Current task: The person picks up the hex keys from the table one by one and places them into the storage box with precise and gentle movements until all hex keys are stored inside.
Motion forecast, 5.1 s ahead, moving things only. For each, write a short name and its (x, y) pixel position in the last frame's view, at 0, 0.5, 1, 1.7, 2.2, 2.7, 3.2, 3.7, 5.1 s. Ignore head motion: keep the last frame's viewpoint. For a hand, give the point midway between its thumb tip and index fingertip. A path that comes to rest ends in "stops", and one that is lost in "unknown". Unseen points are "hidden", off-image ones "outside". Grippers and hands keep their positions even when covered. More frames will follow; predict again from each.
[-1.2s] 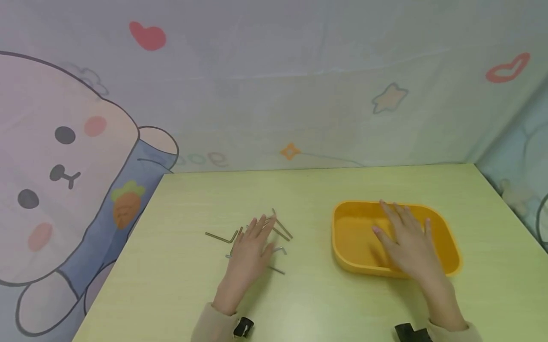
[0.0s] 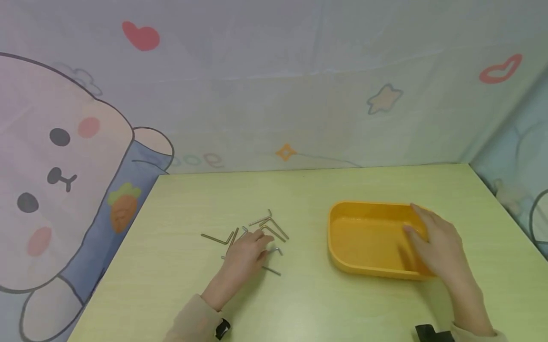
silver hex key: (273, 251) (273, 251) (273, 251) (273, 251) (279, 250) (279, 251) (281, 249) (288, 244) (335, 231)
left hand: (267, 242) (268, 243) (271, 244) (273, 244) (274, 243) (274, 243) (275, 241) (279, 239) (321, 228)
right hand: (398, 211) (413, 214) (424, 217) (435, 224) (435, 226) (432, 228) stops

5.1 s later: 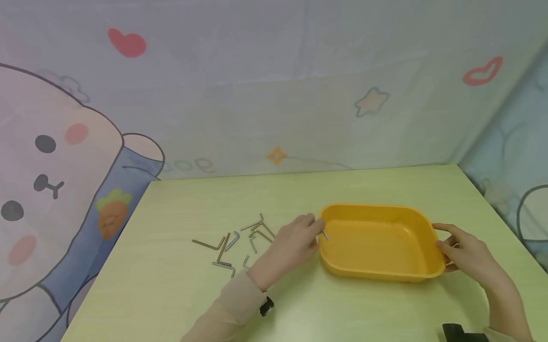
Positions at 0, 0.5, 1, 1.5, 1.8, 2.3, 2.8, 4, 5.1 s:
silver hex key: (324, 234) (333, 234) (345, 237) (354, 242) (355, 243) (355, 245) (354, 247) (348, 245) (348, 245)
left hand: (312, 231) (324, 229) (335, 228) (344, 232) (347, 234) (348, 235) (350, 240) (346, 233) (320, 225)

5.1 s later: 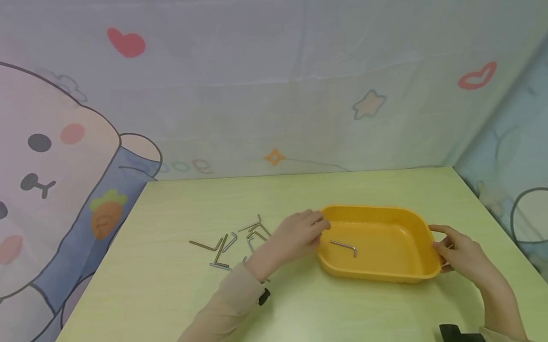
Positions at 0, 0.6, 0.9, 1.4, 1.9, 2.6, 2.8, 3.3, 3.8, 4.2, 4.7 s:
silver hex key: (244, 261) (244, 261) (244, 261) (244, 261) (244, 261) (244, 261) (244, 261) (266, 278) (266, 278) (268, 277) (272, 272)
left hand: (318, 226) (299, 240) (294, 243) (283, 256) (274, 264) (262, 269) (262, 270) (263, 269) (264, 269) (265, 269) (265, 263)

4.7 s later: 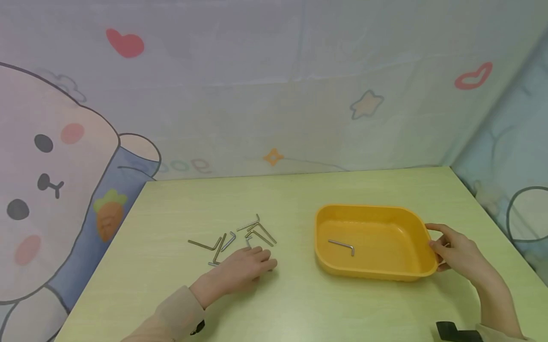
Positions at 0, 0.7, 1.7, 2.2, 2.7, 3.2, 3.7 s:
silver hex key: (271, 271) (279, 263) (315, 243) (335, 232) (346, 223) (350, 222) (348, 226)
left hand: (263, 262) (271, 253) (305, 241) (323, 227) (337, 218) (342, 218) (340, 222)

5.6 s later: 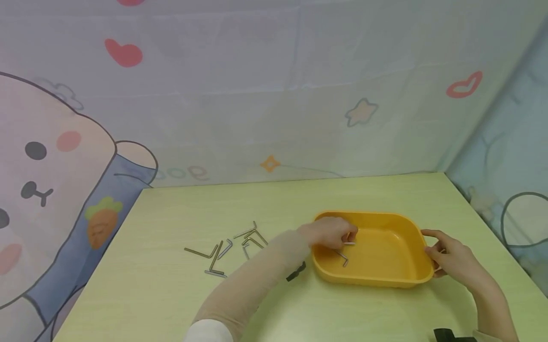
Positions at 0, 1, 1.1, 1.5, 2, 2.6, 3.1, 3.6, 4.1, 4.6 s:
left hand: (338, 238) (341, 230) (339, 229) (335, 231) (333, 235) (325, 240) (311, 239) (284, 227) (267, 229) (254, 232)

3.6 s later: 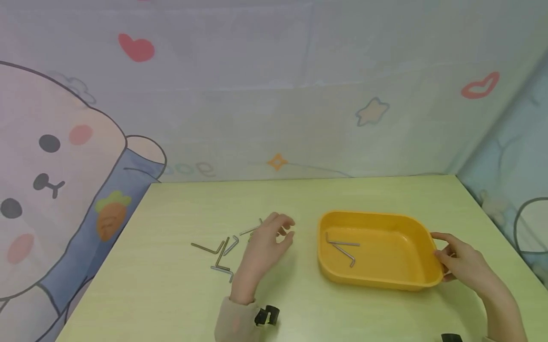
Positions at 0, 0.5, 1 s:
left hand: (291, 226) (274, 227) (260, 230)

